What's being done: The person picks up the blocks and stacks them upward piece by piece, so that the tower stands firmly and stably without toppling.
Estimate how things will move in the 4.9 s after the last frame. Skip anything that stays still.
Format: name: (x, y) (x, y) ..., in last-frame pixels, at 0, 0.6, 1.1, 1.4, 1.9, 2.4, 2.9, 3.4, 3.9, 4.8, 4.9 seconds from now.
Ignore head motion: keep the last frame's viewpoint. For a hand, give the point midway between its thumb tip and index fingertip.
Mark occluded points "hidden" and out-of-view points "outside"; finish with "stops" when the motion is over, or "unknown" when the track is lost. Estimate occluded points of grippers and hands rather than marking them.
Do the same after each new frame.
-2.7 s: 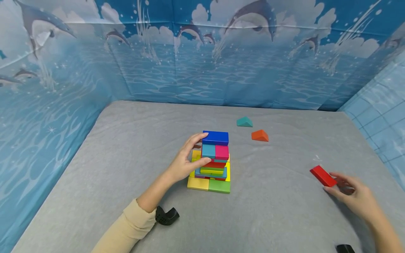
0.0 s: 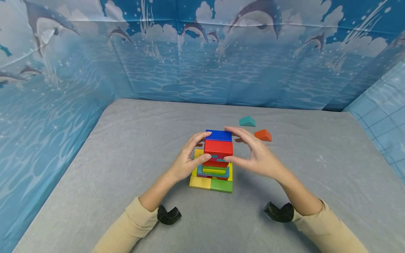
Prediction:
orange triangular block: (263, 135) (263, 135) (263, 135) (262, 134) (242, 120) (219, 131) stops
teal triangular block: (247, 122) (247, 122) (247, 122) (247, 122) (247, 122) (247, 122) (247, 122) (247, 122) (247, 122) (225, 141) (223, 146)
right hand: (232, 144) (236, 142) (267, 131) (269, 133) (251, 121) (225, 131) (228, 127) (252, 117) (254, 120) (235, 140) (231, 145)

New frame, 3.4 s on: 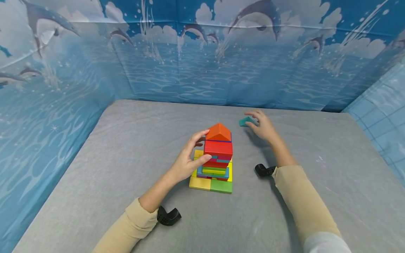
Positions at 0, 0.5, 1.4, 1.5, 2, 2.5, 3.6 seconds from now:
teal triangular block: (246, 122) (247, 122) (225, 140) (223, 145) (219, 147) stops
right hand: (252, 118) (253, 121) (235, 141) (230, 145) (224, 148) stops

